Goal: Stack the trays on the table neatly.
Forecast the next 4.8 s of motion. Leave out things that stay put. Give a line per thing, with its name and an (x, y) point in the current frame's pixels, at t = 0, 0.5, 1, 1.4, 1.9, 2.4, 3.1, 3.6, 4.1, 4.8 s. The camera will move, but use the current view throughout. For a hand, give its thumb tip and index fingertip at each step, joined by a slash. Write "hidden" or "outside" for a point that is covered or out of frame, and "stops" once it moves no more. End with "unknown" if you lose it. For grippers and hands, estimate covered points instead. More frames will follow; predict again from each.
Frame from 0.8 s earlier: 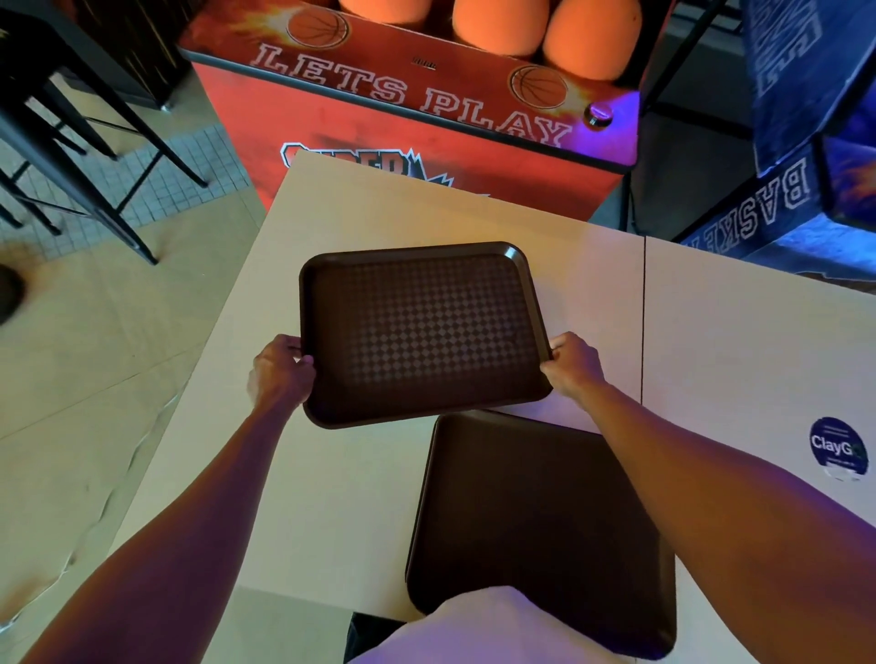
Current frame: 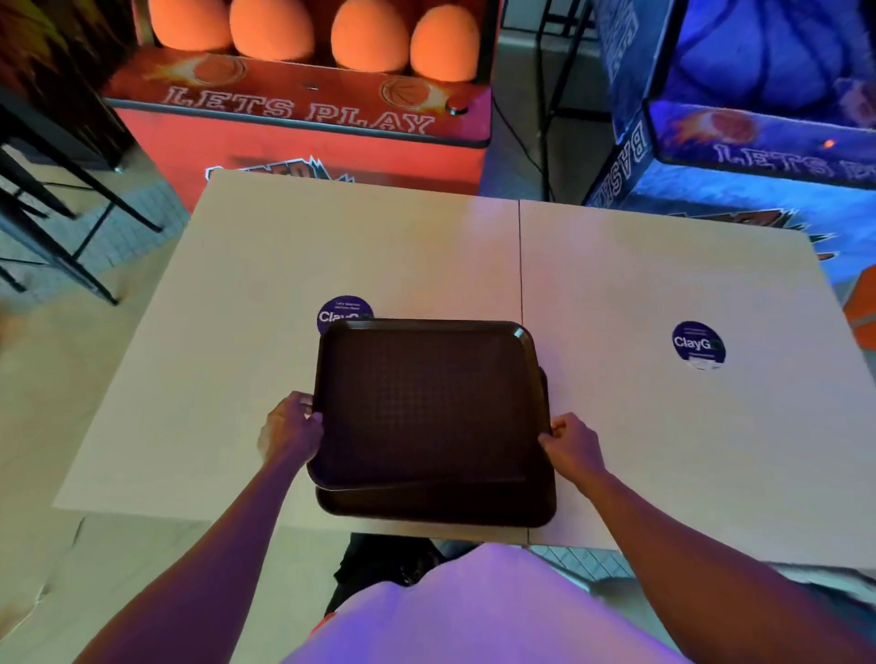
dark brown plastic tray: (428, 403) (444, 441) (441, 442) (440, 440) (441, 438) (446, 435) (492, 423) (530, 429) (582, 414) (672, 377)
left hand: (314, 412)/(313, 403) (323, 445)/(323, 433) (325, 450)/(327, 429) (333, 442)/(327, 423) (337, 489)/(318, 473) (327, 483)/(328, 470) (370, 417)/(385, 398) (409, 414)/(426, 392) (459, 405)/(464, 384) (558, 383)/(553, 363)
right hand: (543, 436)/(552, 430) (560, 492)/(568, 487) (557, 491)/(565, 485) (555, 482)/(567, 472) (541, 499)/(562, 484) (548, 514)/(558, 506) (543, 551)/(553, 546) (564, 567)/(583, 558) (624, 535)/(643, 536) (732, 480)/(738, 487)

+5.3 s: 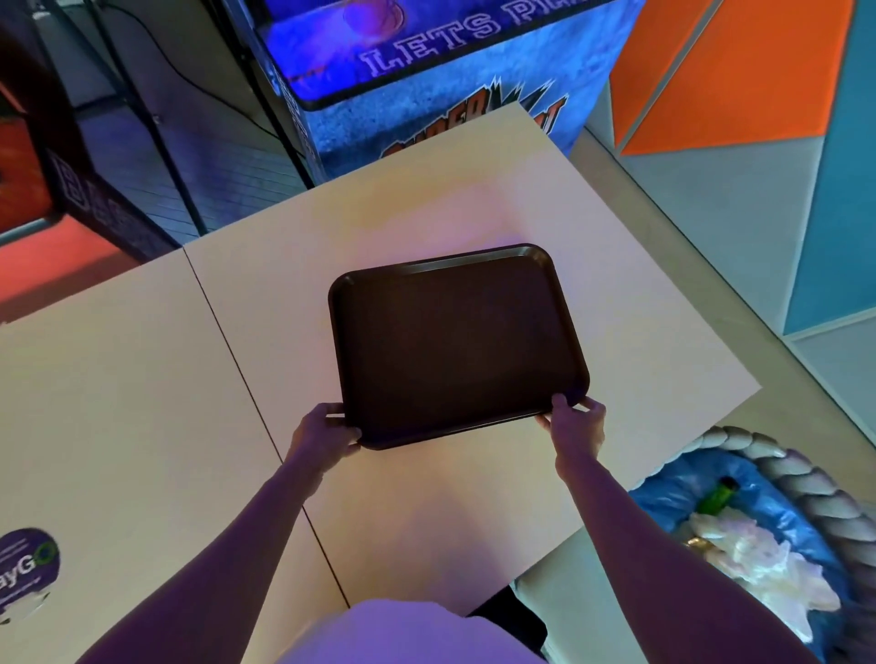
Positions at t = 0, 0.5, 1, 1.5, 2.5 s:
dark brown plastic tray: (457, 345) (473, 302) (479, 269) (480, 245) (479, 191)
left hand: (356, 439)/(347, 411) (393, 392)/(378, 375) (411, 355)/(393, 344) (409, 327)/(406, 324) (419, 267)/(409, 261)
right hand: (556, 399)/(573, 398) (572, 340)/(587, 345) (575, 297)/(590, 302) (574, 269)/(578, 279) (557, 226)/(572, 219)

